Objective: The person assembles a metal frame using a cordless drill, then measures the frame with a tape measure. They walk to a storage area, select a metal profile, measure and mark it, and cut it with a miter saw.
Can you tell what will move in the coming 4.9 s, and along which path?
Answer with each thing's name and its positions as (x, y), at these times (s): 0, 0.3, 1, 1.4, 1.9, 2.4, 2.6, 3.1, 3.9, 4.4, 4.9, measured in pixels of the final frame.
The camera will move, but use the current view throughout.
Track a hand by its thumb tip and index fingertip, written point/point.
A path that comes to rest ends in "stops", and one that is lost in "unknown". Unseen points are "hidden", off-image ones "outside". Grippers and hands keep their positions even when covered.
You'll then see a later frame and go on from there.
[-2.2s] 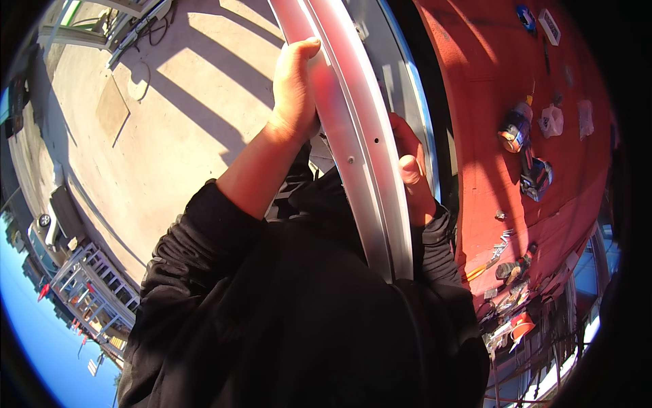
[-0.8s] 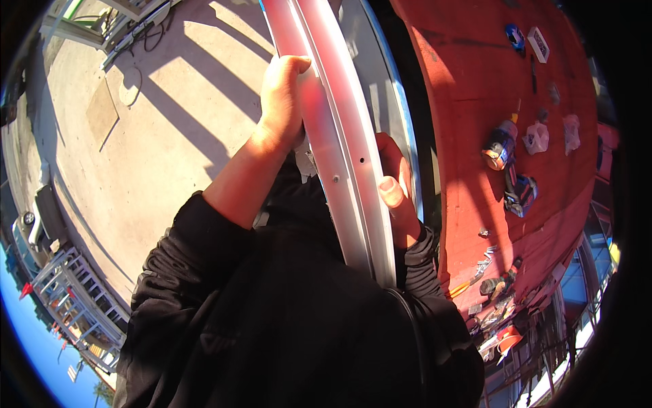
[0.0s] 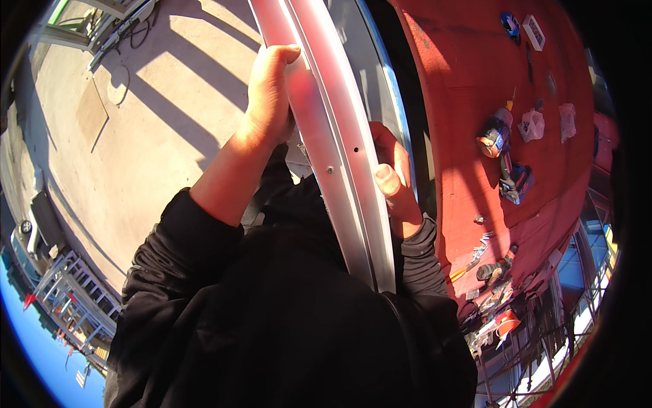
large aluminium window frame: (332, 141) (335, 140) (340, 134) (342, 132) (339, 123) (339, 128) (342, 130) (350, 137) (366, 148) (369, 147) (372, 156)
blue cordless drill with yellow bit holder: (501, 151) (501, 151) (501, 149) (494, 248) (464, 326) (470, 298) (476, 296) (487, 270) (484, 196) (463, 180) (448, 171)
left hand: (277, 49)/(310, 54) (286, 45)/(322, 53) (309, 69)/(334, 71) (292, 82)/(332, 81) (382, 112)/(394, 122) (381, 115)/(390, 127) (382, 115)/(392, 126) (392, 111)/(400, 123) (402, 111)/(408, 125) (404, 110)/(410, 125) (406, 112)/(412, 129)
right hand: (381, 170)/(351, 136) (484, 170)/(501, 152) (491, 148)/(501, 141) (479, 242)/(474, 229) (434, 307)/(430, 288) (434, 294)/(431, 270) (431, 291)/(429, 267) (442, 295)/(442, 266) (476, 291)/(476, 255) (457, 278)/(463, 238) (455, 254)/(469, 225)

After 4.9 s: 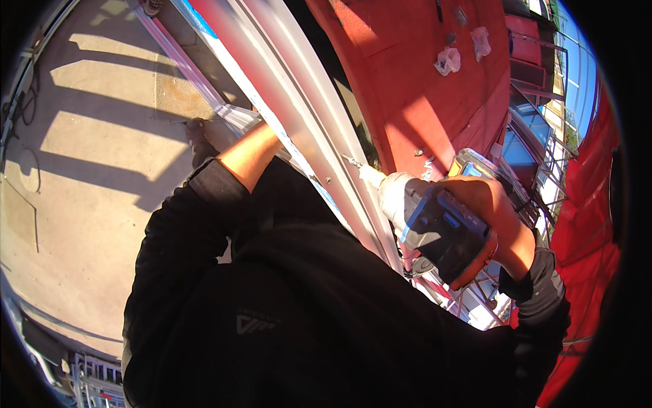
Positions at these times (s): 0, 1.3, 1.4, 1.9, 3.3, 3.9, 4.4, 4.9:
large aluminium window frame: (316, 146) (316, 150) (316, 150) (313, 151) (284, 119) (340, 116) (346, 136) (381, 222)
blue cordless drill with yellow bit holder: (438, 222) (428, 212) (429, 210) (427, 213) (390, 55) (397, 62) stops
left hand: (337, 97)/(343, 108) (329, 102)/(333, 115) (328, 102)/(332, 116) (325, 101)/(328, 116) (258, 113)/(272, 96) (327, 106)/(317, 85) (328, 107)/(309, 88) (367, 176)/(357, 165)
right hand: (439, 243)/(433, 201) (436, 226)/(430, 198) (435, 229)/(428, 201) (437, 224)/(428, 190) (381, 62)/(390, 45) outside outside (409, 403)/(413, 403)

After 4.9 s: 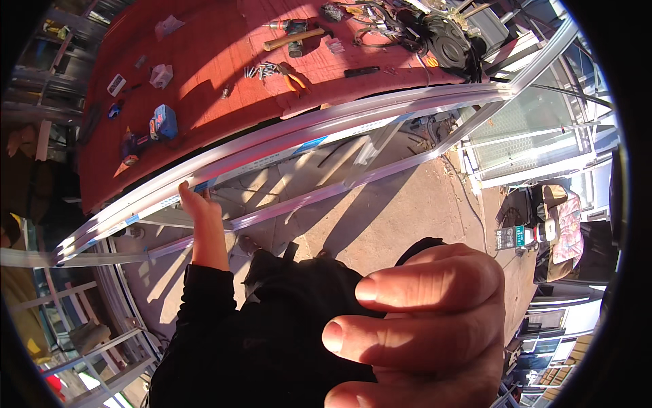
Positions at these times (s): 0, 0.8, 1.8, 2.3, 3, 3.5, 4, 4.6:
large aluminium window frame: (290, 136) (325, 119) (384, 115) (372, 108) (372, 102) (384, 85) (387, 83) (380, 69)
left hand: (183, 178)/(187, 179) (358, 116)/(352, 121) (405, 112)/(394, 113) (410, 105)/(400, 102) (412, 97)/(404, 94) (413, 86)/(405, 85) (414, 75)/(403, 73) (529, 84)/(525, 70)
right hand: (337, 373)/(336, 374) (494, 187)/(493, 182) (521, 75)/(511, 69) (510, 77)/(502, 71) (517, 67)/(513, 60) (521, 68)/(517, 59) (520, 56)/(515, 51) (496, 70)/(491, 69)

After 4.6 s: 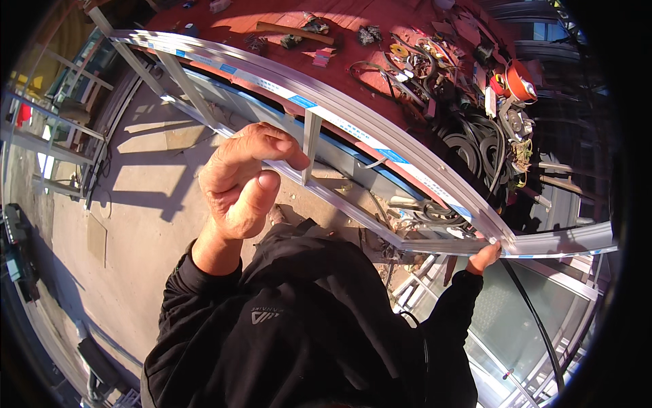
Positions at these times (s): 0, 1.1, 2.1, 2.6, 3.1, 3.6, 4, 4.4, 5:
large aluminium window frame: (326, 100) (134, 37) (134, 37) (134, 37) (134, 37) (134, 37) (140, 37) (140, 36) (149, 40)
blue tape measure: (188, 3) (188, 3) (188, 3) (196, 5) (157, 8) (122, 70) (124, 96) (118, 91) (118, 93)
left hand: (269, 185)/(280, 151) (49, 126)/(47, 91) unknown
right hand: (500, 239)/(499, 233) (197, 85)/(198, 76) (165, 6)/(171, 2) (195, 10)/(202, 1) (160, 2)/(165, 3) (131, 61)/(133, 66) (133, 88)/(132, 95) (126, 86)/(125, 92) (127, 89)/(125, 95)

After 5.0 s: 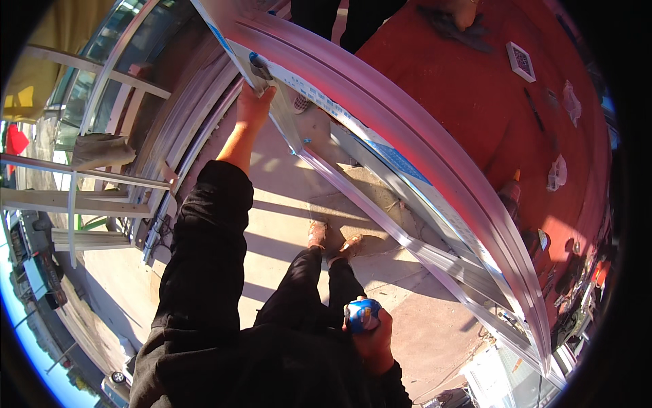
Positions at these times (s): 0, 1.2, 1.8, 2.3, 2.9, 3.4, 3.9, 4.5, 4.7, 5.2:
large aluminium window frame: (479, 209) (404, 179) (344, 189) (339, 181) (342, 183) (375, 212) (450, 237) (481, 250) stops
blue tape measure: (362, 314) (247, 267) (222, 278) (203, 242) (211, 244) (217, 251) (255, 274) (310, 331) (317, 343) (388, 359)
left hand: (272, 90)/(260, 76) (288, 68)/(288, 91) (279, 133)/(293, 134) (283, 128)/(294, 130) (295, 132)/(295, 132) (294, 125)/(293, 123) (282, 94)/(282, 92) (496, 263)/(495, 254) (501, 273)/(503, 263) (499, 268)/(497, 263)
right hand: (386, 306)/(361, 298) (268, 271)/(249, 256) (236, 285)/(228, 268) (213, 253)/(210, 235) (222, 255)/(219, 237) (228, 262)/(225, 245) (266, 285)/(265, 268) (318, 337)/(318, 323) (326, 347)/(326, 334) (395, 363)/(394, 349)

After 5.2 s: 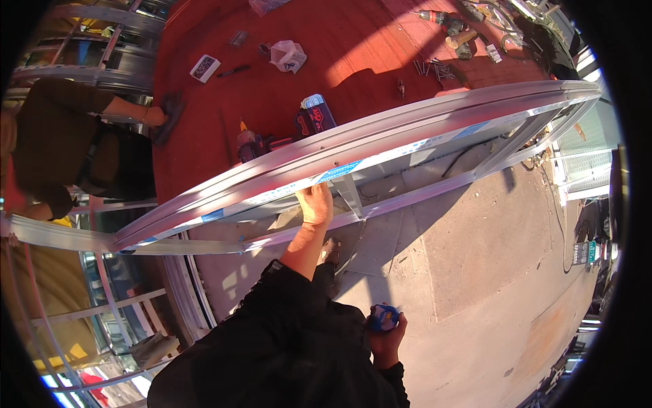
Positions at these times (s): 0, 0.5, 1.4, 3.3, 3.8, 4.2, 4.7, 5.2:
large aluminium window frame: (357, 148) (357, 148) (357, 148) (357, 148) (357, 148) (357, 148) (345, 194) (343, 195)
blue tape measure: (383, 318) (398, 269) (364, 285) (454, 215) (481, 103) (440, 142) (392, 185) (382, 186)
left hand: (321, 171)/(323, 168) (383, 258)/(384, 253) (351, 285)/(356, 281) (246, 269)/(244, 262) (236, 258)/(234, 255) (275, 239)/(268, 230) (145, 243)/(139, 253) (126, 233)/(121, 238)
right hand: (402, 313)/(384, 305) (403, 280)/(404, 256) (361, 293)/(367, 272) (478, 171)/(479, 170) unknown

